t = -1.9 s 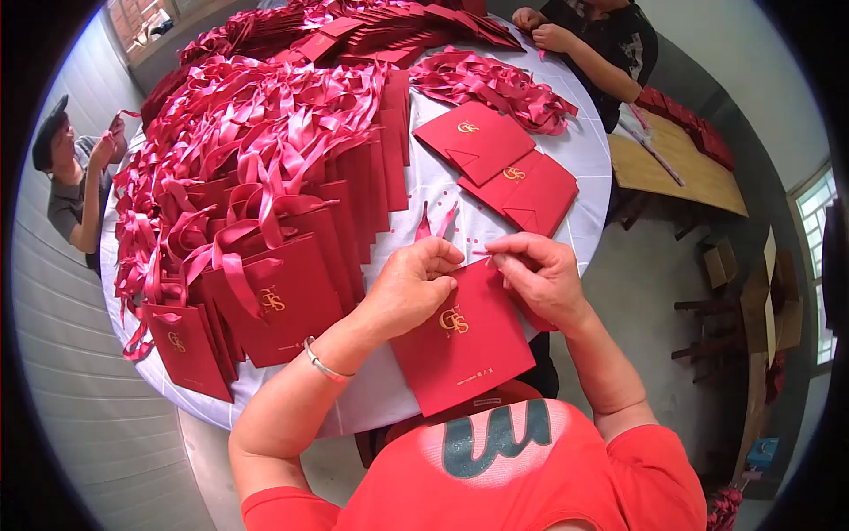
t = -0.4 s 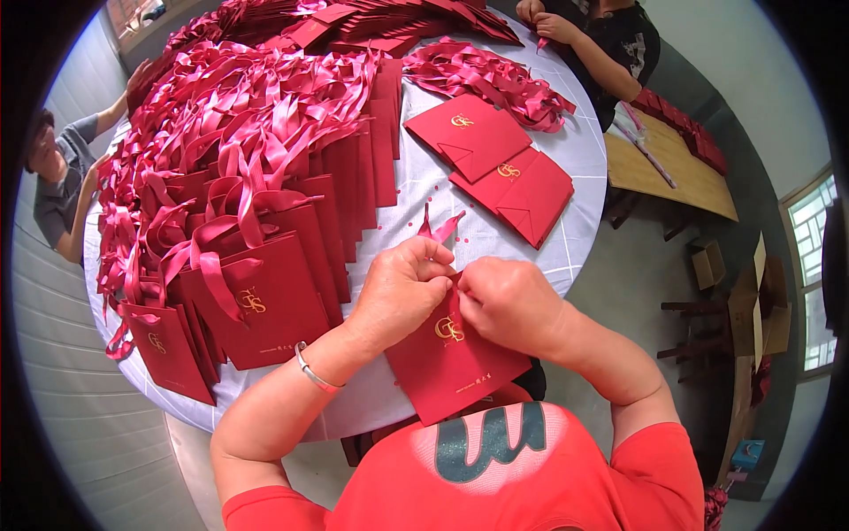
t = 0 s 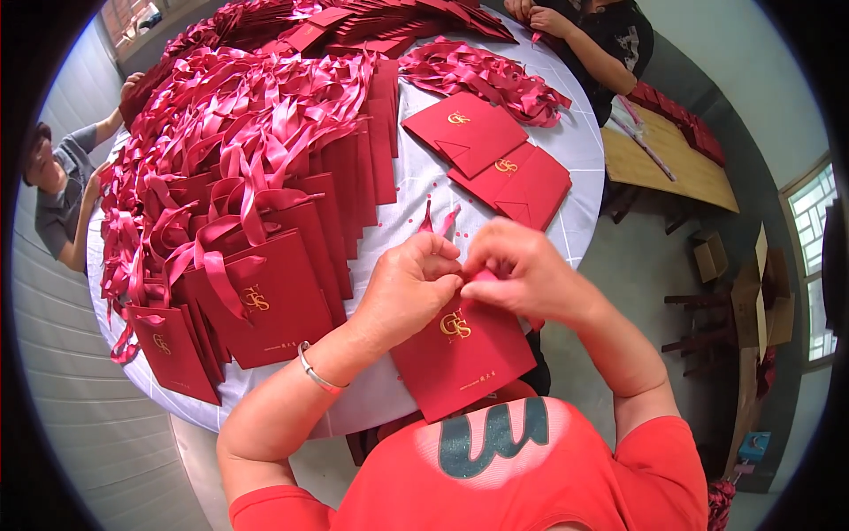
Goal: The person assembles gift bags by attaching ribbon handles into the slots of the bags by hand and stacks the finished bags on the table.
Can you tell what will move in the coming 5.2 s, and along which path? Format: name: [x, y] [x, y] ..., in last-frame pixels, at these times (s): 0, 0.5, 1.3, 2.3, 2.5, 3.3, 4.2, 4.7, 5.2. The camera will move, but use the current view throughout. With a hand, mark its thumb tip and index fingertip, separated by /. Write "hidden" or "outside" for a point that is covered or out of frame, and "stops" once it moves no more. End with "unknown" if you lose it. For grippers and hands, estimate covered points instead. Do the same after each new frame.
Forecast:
red gift bag with gold logo: [460, 345] [474, 366] [483, 370] [472, 378] stops
pink satin ribbon handle: [491, 281] [520, 312] [526, 326] [502, 331] [505, 333] [502, 325] [503, 333] stops
left hand: [453, 279]/[451, 258] [485, 316]/[494, 290] [488, 327]/[496, 309] [485, 324]/[488, 310] stops
right hand: [471, 280]/[472, 268] [484, 293]/[493, 297] [489, 324]/[507, 316] [442, 215]/[445, 217] [453, 210]/[449, 208] [495, 343]/[511, 325] [500, 284]/[509, 276] [455, 235]/[464, 236] [467, 239]/[471, 239]

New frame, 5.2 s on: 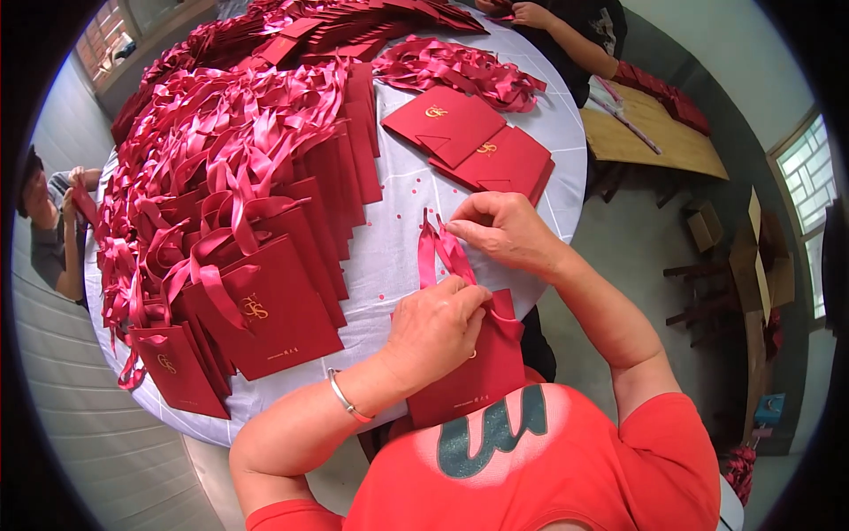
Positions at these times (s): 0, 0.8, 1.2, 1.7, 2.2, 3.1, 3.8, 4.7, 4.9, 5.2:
pink satin ribbon handle: [504, 321] [515, 290] [513, 292] [526, 271] [490, 297] [472, 291] [440, 322] [508, 312] [515, 318] [503, 345]
left hand: [480, 310]/[485, 298] [474, 305]/[479, 292] [479, 303]/[477, 294] [472, 304]/[471, 290] [453, 308]/[458, 287] [417, 320]/[431, 313] [416, 315]/[432, 312] [420, 336]/[408, 315] [421, 343]/[408, 330] [431, 353]/[413, 336]
right hand: [455, 229]/[459, 229] [532, 279]/[519, 273] [566, 307]/[537, 272] [567, 293]/[563, 277] [501, 289]/[491, 277] [475, 301]/[477, 291] [448, 324]/[455, 319] [425, 313]/[417, 309] [428, 324]/[414, 318] [426, 326]/[406, 314]

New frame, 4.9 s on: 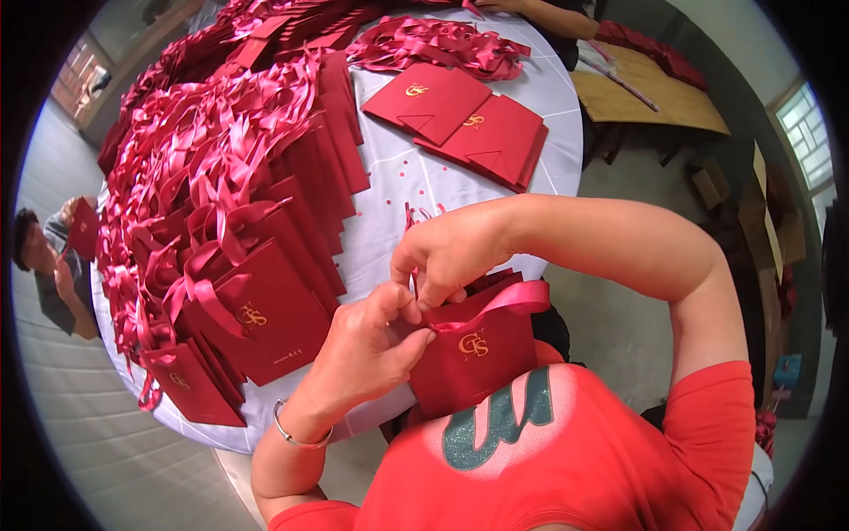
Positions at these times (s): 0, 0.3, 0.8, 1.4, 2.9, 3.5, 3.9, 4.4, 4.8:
red gift bag with gold logo: [474, 349] [476, 347] [475, 346] [470, 340] [457, 327] [254, 346] stops
pink satin ribbon handle: [520, 297] [509, 326] [480, 346] [461, 305] [450, 275] [223, 325] stops
left hand: [424, 332]/[408, 320] [435, 342]/[414, 326] [431, 347]/[439, 318] [427, 326]/[428, 302] [409, 288]/[403, 274] [212, 390]/[201, 388] [282, 368]/[273, 365] [439, 359]/[423, 351] [442, 342]/[439, 325]
right hand: [429, 312]/[416, 306] [428, 314]/[407, 302] [406, 274]/[399, 249] [435, 192]/[441, 178] [485, 270]/[492, 261] [293, 285]/[289, 244] [401, 244]/[402, 239] [460, 124]/[437, 93] [463, 109]/[424, 89]

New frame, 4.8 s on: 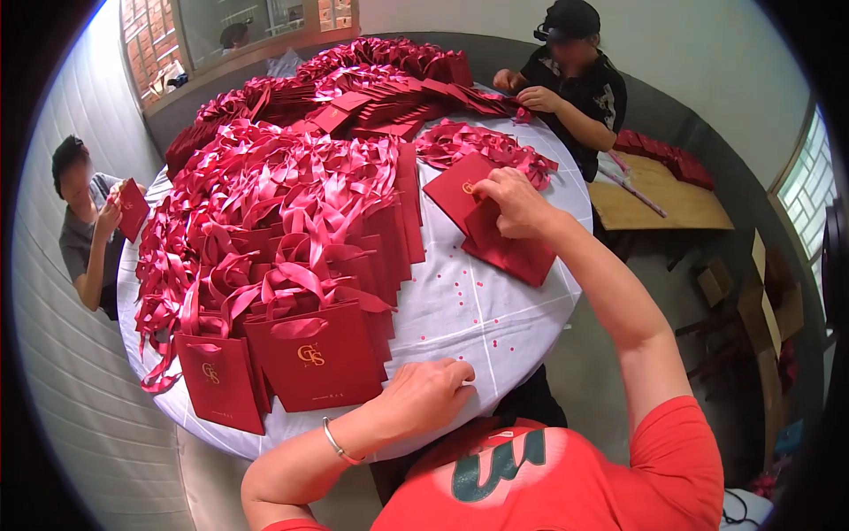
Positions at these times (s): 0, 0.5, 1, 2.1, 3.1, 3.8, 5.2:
red gift bag with gold logo: [475, 196] [476, 323] [466, 337] [477, 369] [479, 376] [474, 369] [473, 374]
pink satin ribbon handle: hidden hidden hidden [496, 125] [520, 256] [519, 257] [520, 277]
left hand: [466, 390]/[465, 376] [429, 328]/[420, 287] [442, 336]/[437, 317] [465, 351]/[448, 335] [475, 342]/[462, 344] [465, 340]/[473, 343] [464, 337]/[471, 340]
right hand: [502, 213]/[476, 191] [507, 358]/[477, 336] [484, 380]/[460, 363] [494, 132]/[488, 133] [470, 315]/[462, 303] [495, 326]/[496, 316] [476, 341]/[486, 335]

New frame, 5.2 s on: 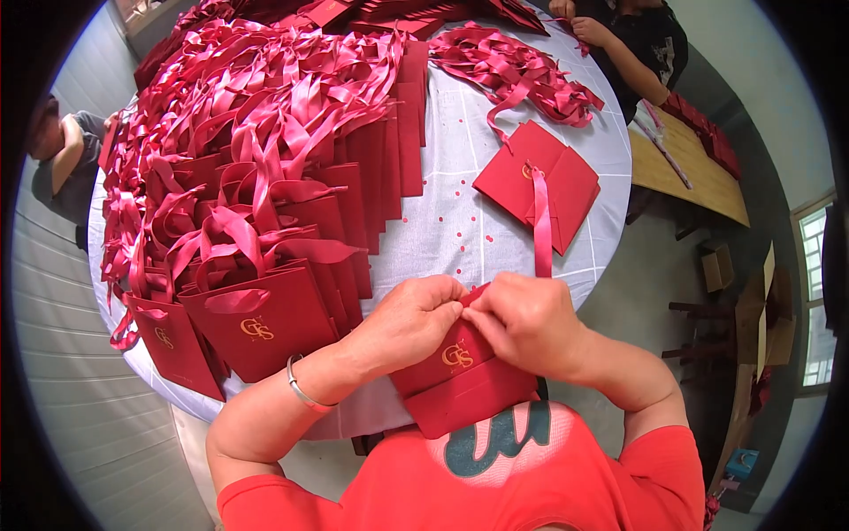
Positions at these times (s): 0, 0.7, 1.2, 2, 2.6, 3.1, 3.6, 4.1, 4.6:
red gift bag with gold logo: [463, 364] [473, 371] [485, 378] [470, 364] [478, 363] [474, 366] [470, 365] stops
pink satin ribbon handle: [543, 239] [547, 300] [553, 298] [526, 292] [509, 312] [522, 303] [516, 300] [516, 292] [517, 291]
left hand: [459, 303]/[467, 304] [472, 321]/[459, 308] [481, 338]/[465, 321] [461, 313]/[455, 296] [478, 320]/[476, 300] [474, 319]/[473, 300] [472, 313]/[468, 297] [464, 312]/[461, 291] [467, 307]/[465, 291]
right hand: [473, 311]/[486, 306] [475, 291]/[481, 290] [470, 326]/[481, 336] [501, 212]/[499, 217] [485, 267]/[492, 262] [435, 249]/[447, 254] [494, 220]/[499, 220] [572, 236]/[583, 247] [573, 238]/[581, 246]

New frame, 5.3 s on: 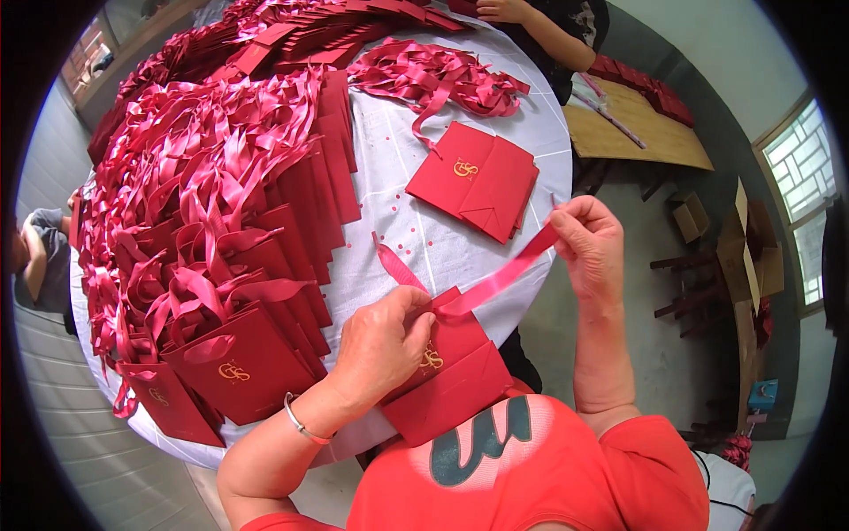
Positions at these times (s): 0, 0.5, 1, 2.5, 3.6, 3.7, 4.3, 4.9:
red gift bag with gold logo: [439, 368] [439, 367] [440, 365] [444, 369] [453, 372] [455, 371] [460, 366] [465, 363]
pink satin ribbon handle: [491, 284] [486, 306] [423, 291] [435, 287] [468, 355] [462, 353] [483, 371] [472, 359]
left hand: [429, 316]/[422, 303] [422, 310]/[418, 301] [402, 315]/[410, 296] [399, 324]/[407, 323] [410, 335]/[414, 335] [411, 338]/[414, 336] [422, 346]/[429, 338] [417, 353]/[424, 340]
right hand: [551, 213]/[557, 208] [565, 289]/[577, 268] [439, 309]/[445, 296] [438, 343]/[440, 344] [422, 321]/[425, 316] [424, 320]/[426, 314] [419, 332]/[397, 327] [408, 290]/[402, 265]

